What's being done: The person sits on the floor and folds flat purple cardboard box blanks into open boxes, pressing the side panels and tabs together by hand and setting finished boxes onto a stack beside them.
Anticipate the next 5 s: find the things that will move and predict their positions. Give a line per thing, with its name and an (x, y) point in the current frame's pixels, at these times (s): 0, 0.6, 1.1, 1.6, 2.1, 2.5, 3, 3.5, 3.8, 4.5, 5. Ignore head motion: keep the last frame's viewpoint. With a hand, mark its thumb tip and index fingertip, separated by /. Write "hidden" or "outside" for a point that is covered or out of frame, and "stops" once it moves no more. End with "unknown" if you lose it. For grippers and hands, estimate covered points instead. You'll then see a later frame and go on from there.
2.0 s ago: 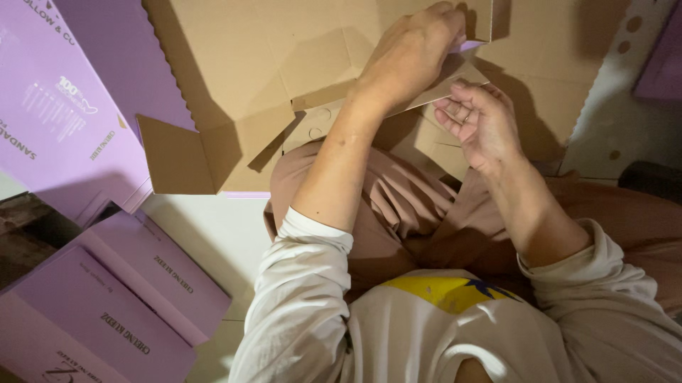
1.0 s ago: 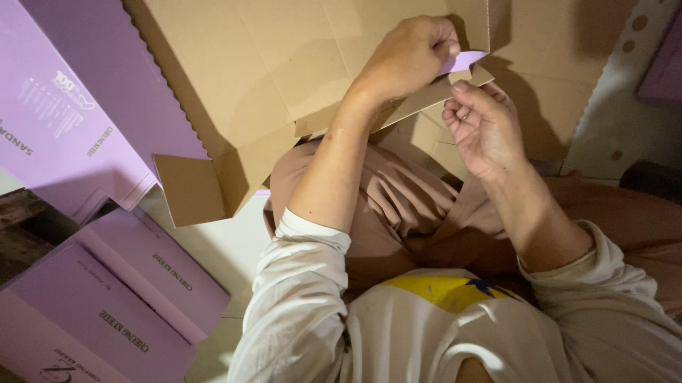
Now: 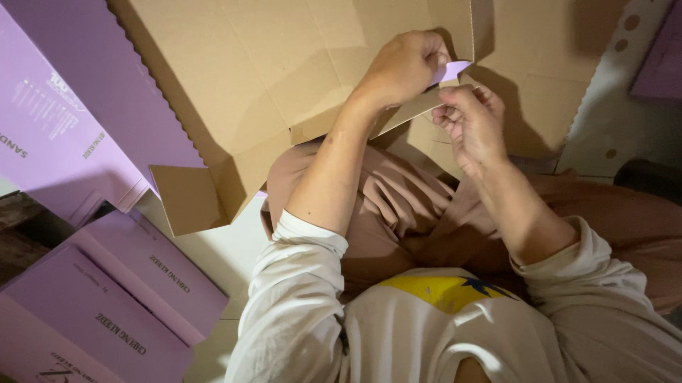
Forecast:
purple and brown cardboard box blank: (293, 64) (298, 67) (294, 69) (292, 76) (298, 79) (297, 82) (298, 79) (320, 69) stops
left hand: (439, 57)/(440, 61) (455, 69)/(449, 68) (451, 74)/(444, 81) (447, 85)/(447, 84) (443, 120)/(457, 78) (453, 106)/(456, 67) (433, 95)/(445, 79) (440, 86)/(443, 83) (438, 82)/(444, 75) (437, 79)/(441, 73) (434, 85)/(442, 78)
right hand: (448, 91)/(452, 91) (449, 96)/(452, 96) (448, 99)/(452, 97) (437, 106)/(438, 102) (445, 96)/(443, 99) (461, 103)/(492, 64) (459, 92)/(473, 93) (467, 102)/(472, 83) (466, 92)/(479, 83) (471, 91)/(469, 78) (460, 91)/(462, 81)

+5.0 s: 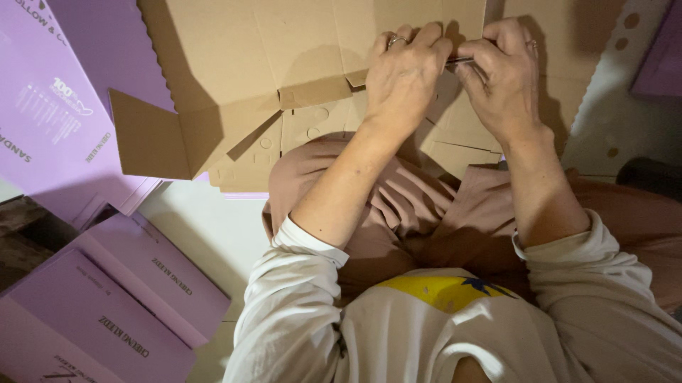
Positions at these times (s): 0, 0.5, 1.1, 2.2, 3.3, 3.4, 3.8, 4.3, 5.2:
purple and brown cardboard box blank: (309, 48) (308, 43) (313, 46) (459, 30) (462, 53) (458, 51) (446, 51) (454, 54) (463, 43)
left hand: (433, 62)/(442, 54) (429, 70)/(438, 56) (433, 85)/(431, 69) (382, 83)/(427, 57) (411, 133)/(433, 117) (422, 126)/(441, 111) (432, 132)/(440, 112) (442, 119)/(454, 113) (444, 106)/(454, 94)
right hand: (460, 71)/(462, 59) (454, 78)/(462, 65) (448, 88)/(454, 71) (659, 64)/outside (503, 88)/(515, 69) (497, 82)/(515, 59) (459, 107)/(460, 110) (468, 111)/(461, 108) (480, 102)/(498, 83)

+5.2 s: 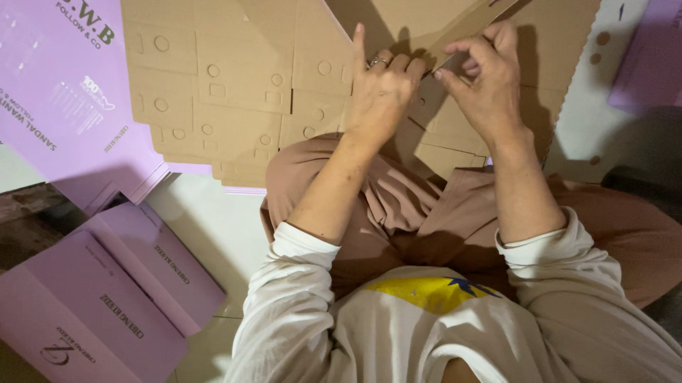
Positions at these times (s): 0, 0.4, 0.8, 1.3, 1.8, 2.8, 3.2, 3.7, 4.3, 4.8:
purple and brown cardboard box blank: (418, 21) (416, 16) (424, 9) outside outside outside outside (422, 12) (420, 8) outside
left hand: (406, 78)/(413, 65) (406, 78)/(416, 62) (397, 75)/(408, 66) (400, 78)/(406, 71) (381, 85)/(393, 76) (339, 41)/(289, 4) (320, 36)/outside (354, 26)/outside (366, 56)/(379, 49) (383, 68)/(388, 68)
right hand: (440, 76)/(451, 56) (437, 73)/(447, 55) (438, 74)/(442, 50) (431, 82)/(434, 55) (426, 91)/(424, 60) (424, 89)/(421, 65) (473, 53)/(483, 25) (463, 62)/(476, 36) (450, 60)/(455, 52) (424, 72)/(423, 76)

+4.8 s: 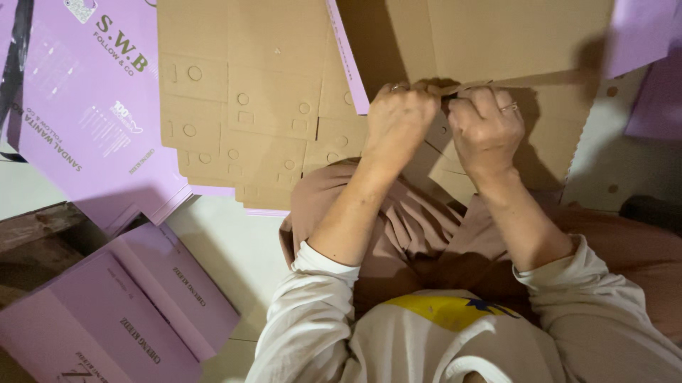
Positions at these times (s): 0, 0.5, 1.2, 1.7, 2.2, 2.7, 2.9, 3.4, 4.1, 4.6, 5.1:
purple and brown cardboard box blank: (469, 37) (459, 40) (433, 40) (443, 40) (451, 44) (439, 43) (450, 40) (454, 43) (467, 50) (462, 55) (451, 59)
left hand: (419, 99)/(424, 99) (420, 106)/(428, 98) (419, 87)/(428, 79) (422, 91)/(422, 85) (416, 94)/(430, 88) (427, 91)/(445, 66) (432, 82)/(440, 69) (439, 86)/(442, 72) (450, 80)/(448, 78) (438, 77)/(435, 77) (436, 76)/(430, 81)
right hand: (459, 103)/(458, 107) (452, 105)/(448, 110) (457, 97)/(455, 94) (488, 78)/(505, 57) (500, 74)/(512, 62) (469, 94)/(453, 86) (480, 87)/(469, 83) (475, 92)/(486, 79) (460, 93)/(461, 86) (451, 102)/(445, 104) (449, 111)/(447, 111)

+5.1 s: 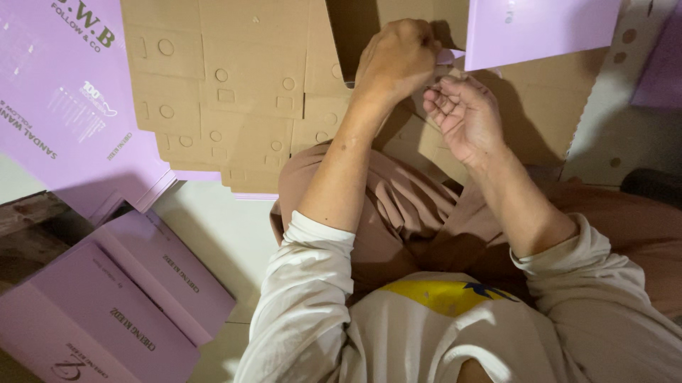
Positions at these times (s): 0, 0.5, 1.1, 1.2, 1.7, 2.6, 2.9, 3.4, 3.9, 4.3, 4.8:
purple and brown cardboard box blank: (453, 21) (449, 36) (445, 37) (444, 36) (430, 29) (422, 23) (417, 24) (412, 26) (396, 26) (390, 30) (401, 25)
left hand: (436, 41)/(429, 48) (434, 45)/(430, 63) (441, 51)/(432, 56) (437, 52)/(428, 59) (419, 62)/(425, 63) (436, 66)/(439, 56) (429, 69)/(426, 68) (426, 66)/(429, 61) (431, 73)/(434, 65) (443, 68)/(437, 68) (442, 82)/(441, 70)
right hand: (449, 82)/(447, 82) (443, 88)/(443, 88) (454, 80)/(449, 74) (451, 79)/(444, 71) (447, 72)/(440, 75) (446, 75)/(451, 72) (456, 68)/(451, 71) (445, 74)/(449, 68) (459, 69)/(450, 74) (458, 71)/(451, 76) (461, 68)/(456, 72)

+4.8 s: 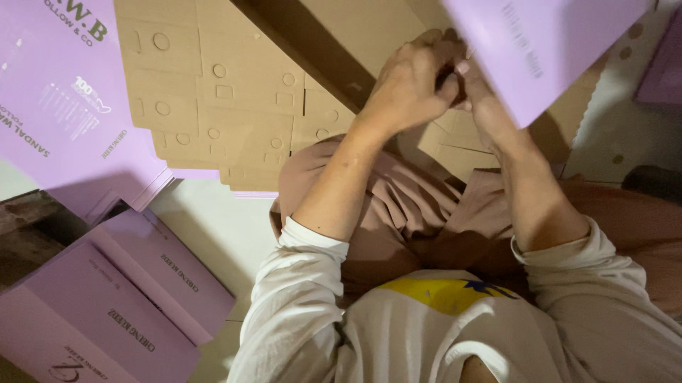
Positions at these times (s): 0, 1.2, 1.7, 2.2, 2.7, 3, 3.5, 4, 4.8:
purple and brown cardboard box blank: (405, 21) (409, 16) (450, 21) (425, 13) outside outside (537, 12) (542, 10) (528, 3)
left hand: (447, 81)/(446, 68) (433, 74)/(449, 44) outside outside outside (417, 33)/(441, 2) (450, 54)/outside (461, 51)/(430, 8) (437, 15)/(409, 12)
right hand: (465, 66)/(461, 69) (463, 78)/(461, 62) (469, 67)/(470, 59) (511, 53)/(544, 5) (465, 63)/(490, 2) (488, 43)/outside (541, 62)/(527, 49) (566, 65)/(569, 51) (561, 75)/(559, 54)

